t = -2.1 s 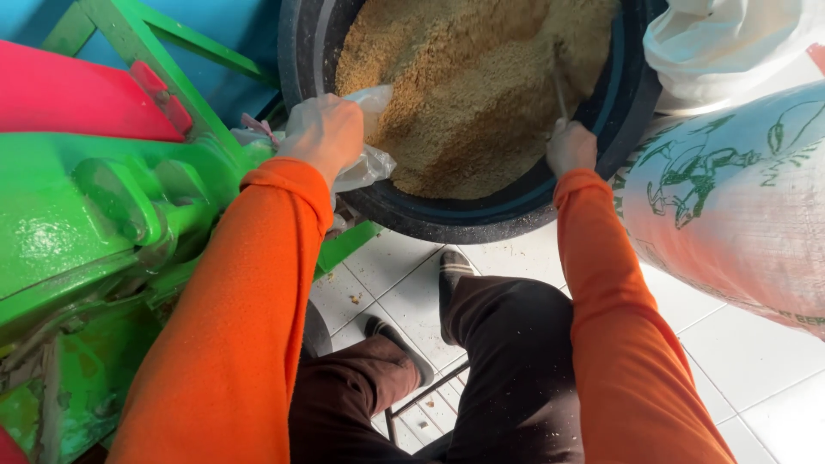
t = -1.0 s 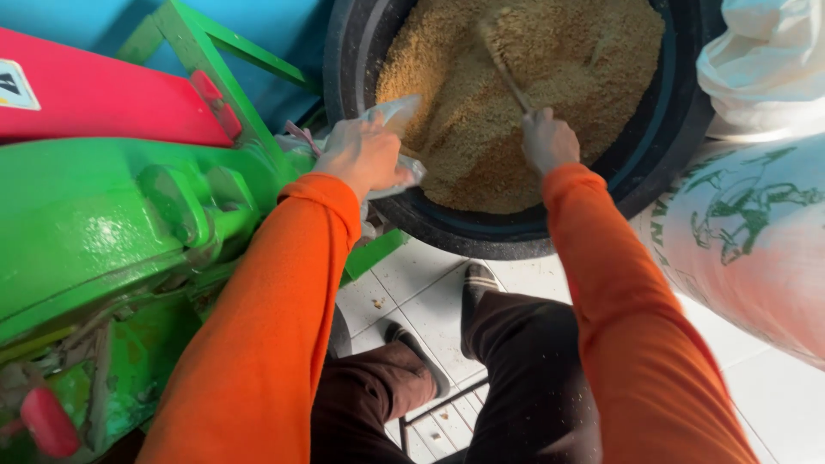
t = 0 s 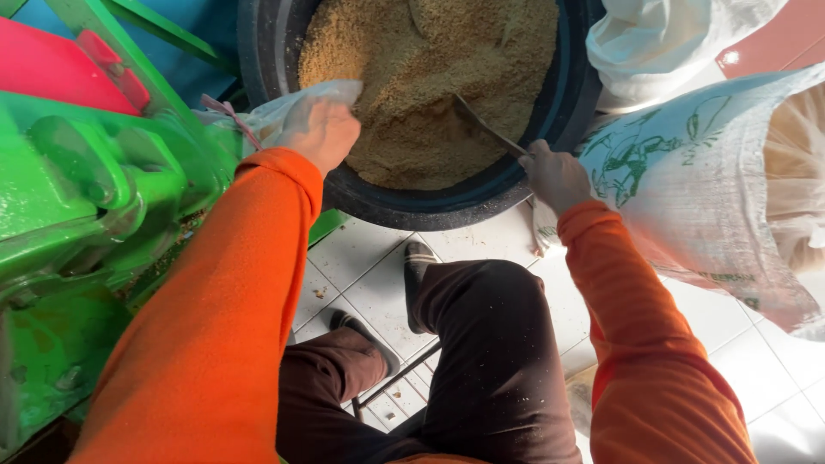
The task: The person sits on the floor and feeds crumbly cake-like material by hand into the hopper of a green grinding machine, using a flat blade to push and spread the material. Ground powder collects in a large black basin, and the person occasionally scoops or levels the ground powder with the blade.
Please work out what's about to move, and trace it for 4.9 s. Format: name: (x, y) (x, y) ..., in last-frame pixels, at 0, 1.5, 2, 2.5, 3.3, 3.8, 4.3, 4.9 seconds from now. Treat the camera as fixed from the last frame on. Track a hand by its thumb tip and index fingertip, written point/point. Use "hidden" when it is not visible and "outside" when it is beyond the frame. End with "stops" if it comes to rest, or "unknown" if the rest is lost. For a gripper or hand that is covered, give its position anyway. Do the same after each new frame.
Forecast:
flat wooden spatula: (496, 134) (412, 102) (386, 105) (364, 107) (414, 105) (399, 113) (430, 108) (392, 183)
clear plastic bag: (307, 110) (317, 123) (314, 120) (315, 124) (315, 125) (312, 131) (308, 135) (301, 106)
left hand: (340, 131)/(336, 141) (332, 97)/(332, 100) (326, 111)/(334, 107) (325, 98)/(329, 103) (331, 109)/(327, 106) (349, 110)/(340, 76) (336, 111)/(329, 89) (359, 144)/(346, 112)
right hand: (510, 142)/(522, 140) (439, 50)/(453, 54) (253, 112)/(255, 118) (367, 92)/(368, 95) (455, 73)/(459, 72) (446, 85)/(455, 77) (445, 88)/(457, 87) (415, 196)/(420, 187)

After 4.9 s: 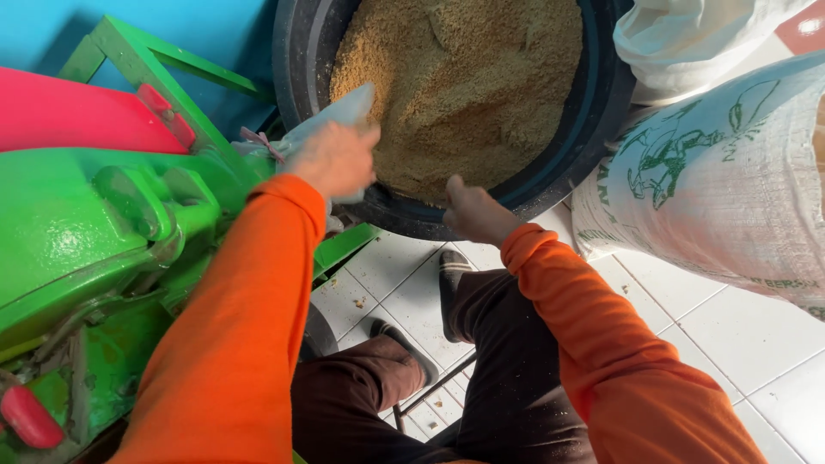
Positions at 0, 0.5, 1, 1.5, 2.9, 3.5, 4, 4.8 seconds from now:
flat wooden spatula: (415, 196) (410, 198) (406, 171) (401, 197) (447, 145) (587, 302) outside outside
clear plastic bag: (329, 129) (334, 146) (334, 137) (350, 145) (359, 145) (329, 195) stops
left hand: (380, 162)/(367, 132) (345, 171)/(340, 169) (383, 131)/(385, 134) (368, 6)/outside (378, 132)/(363, 108) outside outside outside
right hand: (438, 208)/(443, 199) (422, 214)/(437, 214) (428, 186)/(434, 189) (413, 208)/(414, 192) (473, 178)/(478, 171) (803, 408)/(780, 361) outside outside

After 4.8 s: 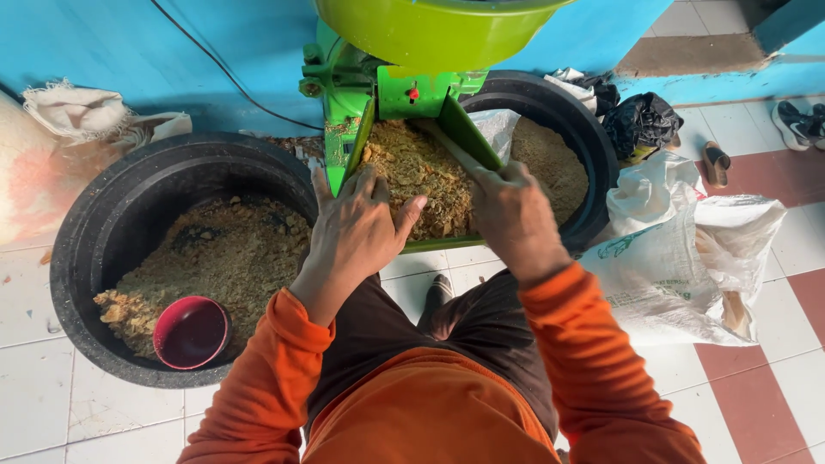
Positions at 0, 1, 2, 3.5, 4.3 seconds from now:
flat wooden spatula: (462, 153) (451, 163) (491, 169) (468, 150) (470, 155)
left hand: (421, 201)/(377, 189) (414, 205)/(373, 191) (410, 204)/(373, 190) (392, 160)/(380, 131) (393, 169)/(370, 182)
right hand: (477, 182)/(479, 177) (470, 198)/(472, 189) (551, 224)/(546, 208) (498, 204)/(499, 182) (495, 198)/(492, 192)

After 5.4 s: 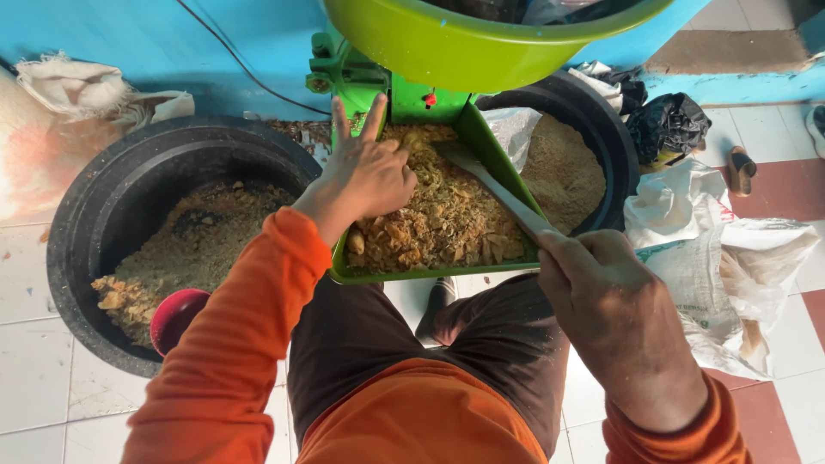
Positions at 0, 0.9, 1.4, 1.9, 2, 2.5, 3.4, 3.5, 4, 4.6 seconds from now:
flat wooden spatula: (503, 193) (462, 178) (461, 188) (477, 183) (473, 180) (458, 179) (509, 202) (516, 204) (471, 171) (463, 182)
left hand: (407, 170)/(403, 149) (403, 170)/(378, 185) (404, 170)/(376, 188) (402, 175)/(381, 183) (402, 176)/(386, 179) (401, 175)/(383, 182) (401, 177)/(386, 182) (402, 177)/(385, 183) (402, 176)/(389, 180) (403, 175)/(385, 187)
right hand: (541, 261)/(543, 237) (489, 231)/(490, 214) (490, 242)/(488, 226) (500, 239)/(502, 226) (490, 224)/(492, 212) (479, 223)/(484, 206) (537, 255)/(541, 237) (541, 256)/(544, 238) (488, 216)/(492, 200) (486, 222)/(486, 208)

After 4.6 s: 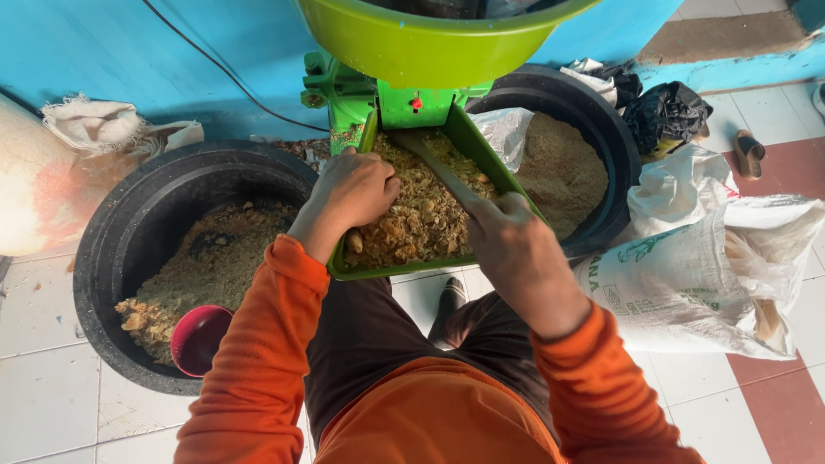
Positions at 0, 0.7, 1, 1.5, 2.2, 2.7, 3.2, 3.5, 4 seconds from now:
flat wooden spatula: (449, 178) (458, 170) (507, 193) (457, 188) (483, 176) (485, 165) (452, 188) (452, 196) (461, 179)
left hand: (394, 178)/(379, 191) (395, 181)/(385, 187) (395, 185)/(391, 190) (397, 186)/(383, 193) (394, 175)/(366, 209) (398, 178)/(369, 198) (387, 193)/(380, 197) (386, 193)/(381, 196) (386, 193)/(385, 191)
right hand: (474, 214)/(474, 201) (483, 202)/(476, 188) (568, 230)/(573, 215) (508, 229)/(510, 220) (516, 217)/(518, 211) (524, 211)/(525, 202) (488, 231)/(495, 222) (481, 238)/(487, 225) (478, 220)/(480, 210)

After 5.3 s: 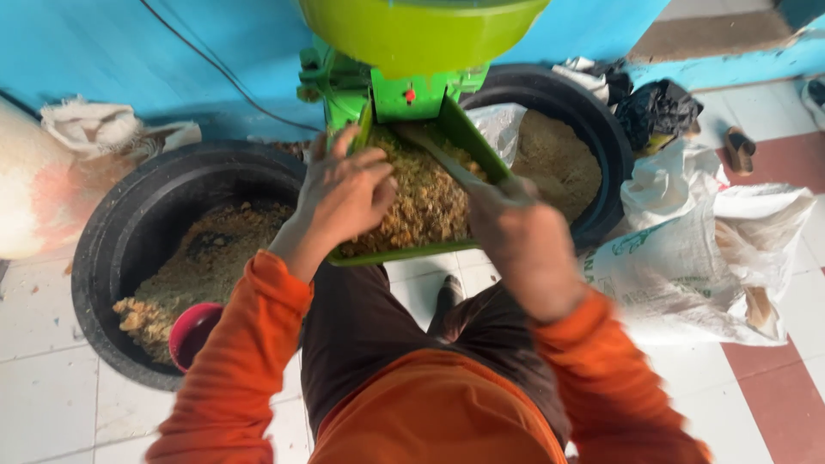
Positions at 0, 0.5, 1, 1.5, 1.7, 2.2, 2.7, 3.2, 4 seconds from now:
flat wooden spatula: (449, 162) (518, 185) (476, 171) (453, 169) (452, 162) (439, 168) (479, 171) (474, 166) (434, 172)
left hand: (391, 188)/(388, 179) (409, 193)/(391, 183) (405, 200)/(394, 195) (403, 201)/(387, 198) (399, 202)/(384, 201) (402, 203)/(385, 204) (409, 207)/(389, 199) (413, 195)/(390, 171) (412, 194)/(391, 174)
right hand: (475, 211)/(462, 200) (564, 222)/(564, 202) (503, 207)/(503, 188) (486, 212)/(489, 195) (478, 207)/(479, 190) (466, 209)/(470, 196) (516, 223)/(517, 205) (507, 204)/(507, 189) (462, 213)/(464, 199)

